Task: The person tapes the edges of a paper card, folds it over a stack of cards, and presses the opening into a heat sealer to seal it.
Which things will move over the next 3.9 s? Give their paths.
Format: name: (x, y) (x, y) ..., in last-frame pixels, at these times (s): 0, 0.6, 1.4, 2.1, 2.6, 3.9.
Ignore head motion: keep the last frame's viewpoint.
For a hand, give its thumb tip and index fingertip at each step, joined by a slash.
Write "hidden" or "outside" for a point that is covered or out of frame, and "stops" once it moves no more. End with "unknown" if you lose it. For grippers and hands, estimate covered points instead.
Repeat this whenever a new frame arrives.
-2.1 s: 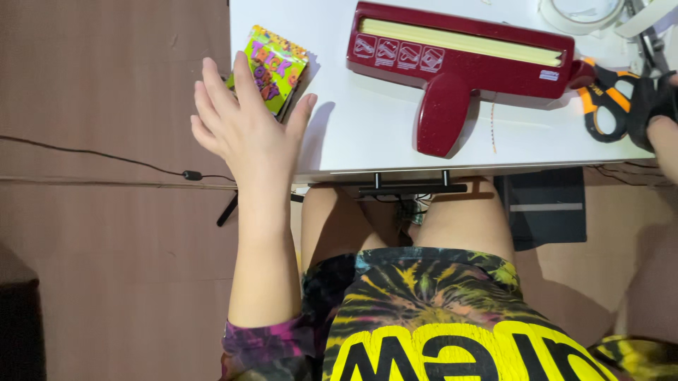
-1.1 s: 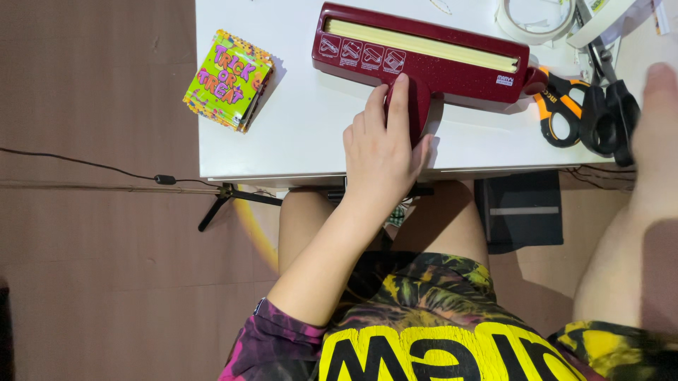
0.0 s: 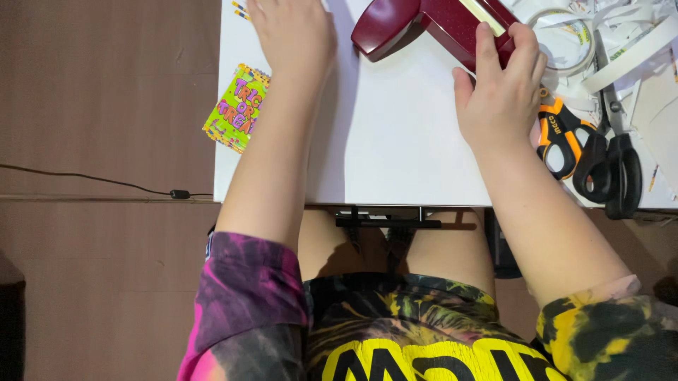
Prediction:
maroon heat sealer: (458, 21) (474, 20) (473, 29) (478, 38) stops
stack of green Trick or Treat packets: (238, 106) (238, 106) (238, 106) (238, 106) (238, 106) (309, 149)
stack of black Spooky Halloween cards: (243, 10) (310, 13) (370, 76) (423, 113) (426, 106) (391, 102)
left hand: (312, 19)/outside (324, 9)/(301, 7) (370, 105)/(347, 80) (408, 149)/(389, 80) (402, 132)/(381, 83) (317, 149)/(299, 130)
right hand: (461, 69)/(483, 27) (484, 61)/(508, 14) (475, 72)/(495, 30) (446, 142)/(423, 78) (423, 121)/(425, 101) (343, 155)/(349, 103)

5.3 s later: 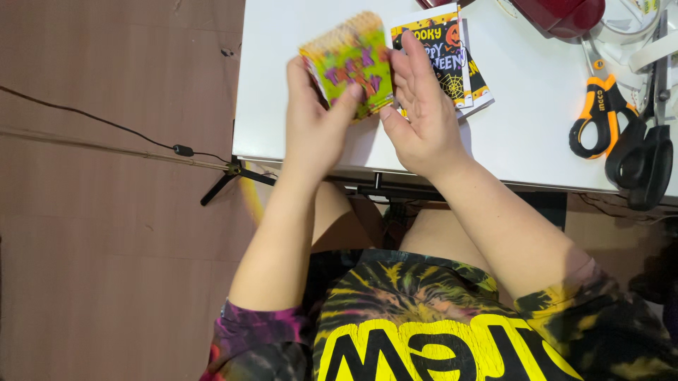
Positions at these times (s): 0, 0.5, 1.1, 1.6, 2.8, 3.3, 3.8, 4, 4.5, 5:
stack of green Trick or Treat packets: (350, 68) outside outside stops
stack of black Spooky Halloween cards: (436, 61) (436, 61) (436, 61) (407, 61) (430, 43) (441, 50) (452, 75) (453, 77) (293, 87) (290, 85)
white Happy Halloween paper card: hidden hidden hidden (440, 74) (482, 51) (498, 51) (519, 68) (512, 67) (512, 67) (445, 116)
left hand: (357, 86)/(327, 57) outside (358, 15)/outside (394, 80)/(365, 33) (427, 79)/(399, 67) (422, 88)/(415, 63) (434, 124)/(413, 51) (431, 120)/(419, 66) (290, 96)/(255, 39) (375, 122)/(373, 93)
right hand: (385, 108)/(410, 41) (390, 119)/(398, 78) (445, 94)/(456, 62) (448, 113)/(458, 79) (497, 78)/(483, 80) (512, 76)/(500, 62) (521, 92)/(508, 76) (515, 86)/(503, 69) (496, 100)/(512, 78) (453, 142)/(458, 137)

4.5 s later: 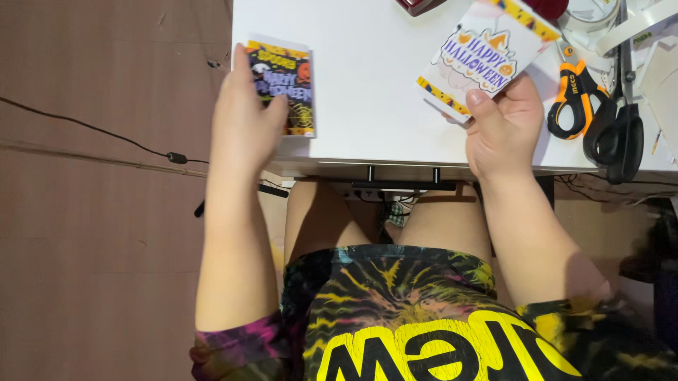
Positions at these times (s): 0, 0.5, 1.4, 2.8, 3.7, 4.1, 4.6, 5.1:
white Happy Halloween paper card: (485, 58) (427, 109) (425, 104) (428, 105) (435, 91) (431, 96) stops
roll of white tape: (591, 8) (591, 8) (591, 8) (591, 8) (590, 78) (589, 137) (569, 172) (566, 102)
left hand: (279, 98)/(242, 45) (361, 118)/(358, 89) (442, 142)/(449, 122) (444, 171)/(458, 120) (474, 160)/(464, 111) (505, 186)/(505, 147) (479, 196)/(476, 184) (417, 155)/(419, 138)
right hand: (473, 91)/(487, 69) (437, 133)/(441, 128) (457, 137)/(449, 126) (629, 20)/(634, 42) unknown

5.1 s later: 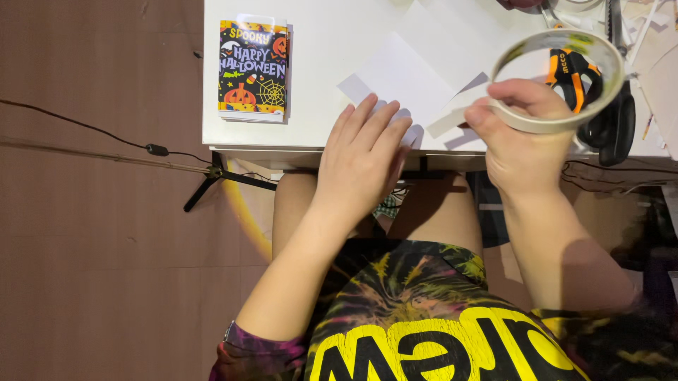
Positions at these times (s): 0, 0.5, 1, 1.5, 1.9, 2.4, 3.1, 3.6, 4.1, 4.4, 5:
white Happy Halloween paper card: (413, 80) (401, 76) (398, 77) (402, 75) (401, 72) (402, 71) (402, 79) (405, 76) (420, 83) (420, 83) (415, 80)
roll of white tape: (557, 80) (497, 62) (494, 64) (509, 49) (505, 42) (501, 45) (486, 47) (487, 43) (423, 84) (420, 82) (415, 91)
left hand: (404, 141)/(405, 122) (404, 145)/(396, 133) (406, 142)/(408, 131) (406, 138)/(411, 128) (406, 136)/(412, 126) (406, 138)/(412, 125) (471, 153)/(445, 101) (418, 160)/(422, 125) (378, 142)/(387, 135) (399, 114)/(408, 109) (410, 121)/(418, 122)
right hand: (467, 106)/(489, 91) (440, 106)/(447, 97) (438, 107)/(443, 96) (448, 97)/(451, 78) (445, 89)/(453, 69) (440, 90)/(451, 67) (443, 92)/(449, 71) (447, 85)/(453, 61) (538, 87)/(542, 53) (571, 92)/(575, 59) (578, 102)/(594, 57)

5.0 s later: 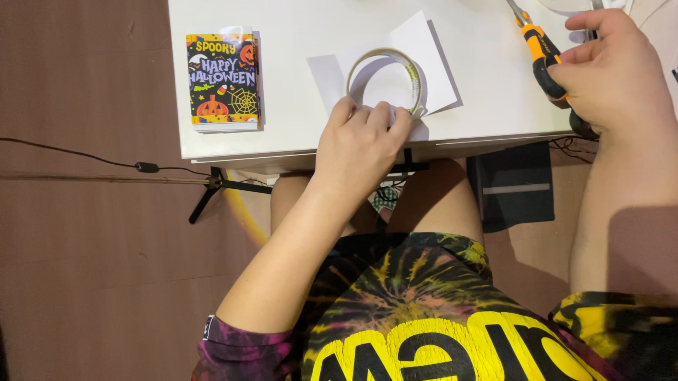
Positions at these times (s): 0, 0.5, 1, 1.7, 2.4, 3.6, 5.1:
white Happy Halloween paper card: (383, 74) (384, 69) (384, 70) (382, 71) (379, 74) (406, 80) (382, 139)
roll of white tape: (385, 85) (384, 81) (381, 82) (374, 82) (370, 87) (502, 119) (404, 39)
orange and black scissors: (541, 51) (533, 174) (447, 208) (450, 202) (547, 141) (537, 82) (537, 82)
left hand: (384, 116)/(392, 116) (375, 114)/(388, 119) (383, 115)/(389, 117) (385, 112)/(385, 116) (414, 109)/(412, 99) (433, 154)/(428, 151) (367, 155)/(365, 151)
right hand: (557, 77)/(569, 29) (568, 229)/(506, 161) (454, 228)/(418, 211) (467, 209)/(427, 204) (537, 165)/(551, 119) (479, 141)/(476, 111) (385, 93)/(394, 80)

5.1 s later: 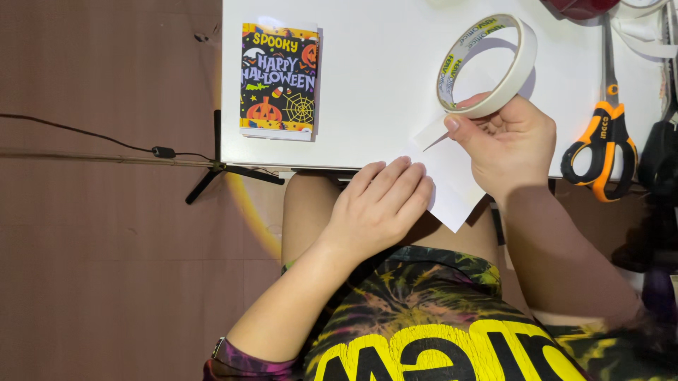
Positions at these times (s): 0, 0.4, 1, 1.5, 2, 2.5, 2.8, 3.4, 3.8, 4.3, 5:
white Happy Halloween paper card: (450, 175) (448, 174) (450, 174) (461, 162) (459, 157) (460, 165) (471, 165) (466, 170) (472, 172) (477, 178) (476, 176)
roll of white tape: (486, 66) (475, 74) (471, 74) (509, 44) (503, 46) (498, 44) (498, 46) (478, 44) (458, 75) (457, 77) (426, 97)
orange and black scissors: (606, 129) (606, 129) (606, 129) (606, 129) (606, 129) (606, 129) (606, 129) (606, 129) (604, 124) (592, 133) (493, 229)
left hand: (430, 189)/(427, 182) (425, 182)/(423, 182) (421, 173)/(420, 178) (422, 167)/(424, 160) (423, 167)/(425, 159) (424, 164)/(426, 159) (431, 160)/(439, 136) (431, 169)/(437, 143) (384, 173)/(415, 145) (436, 133)/(457, 108) (438, 134)/(450, 126)
right hand: (448, 118)/(460, 106) (442, 123)/(453, 110) (443, 125)/(450, 110) (467, 94)/(476, 82) (465, 94)/(473, 89) (432, 121)/(468, 67) (452, 96)/(476, 64) (453, 94)/(469, 85) (574, 137)/(615, 104) (592, 166)/(616, 128) (528, 252)/(487, 234)

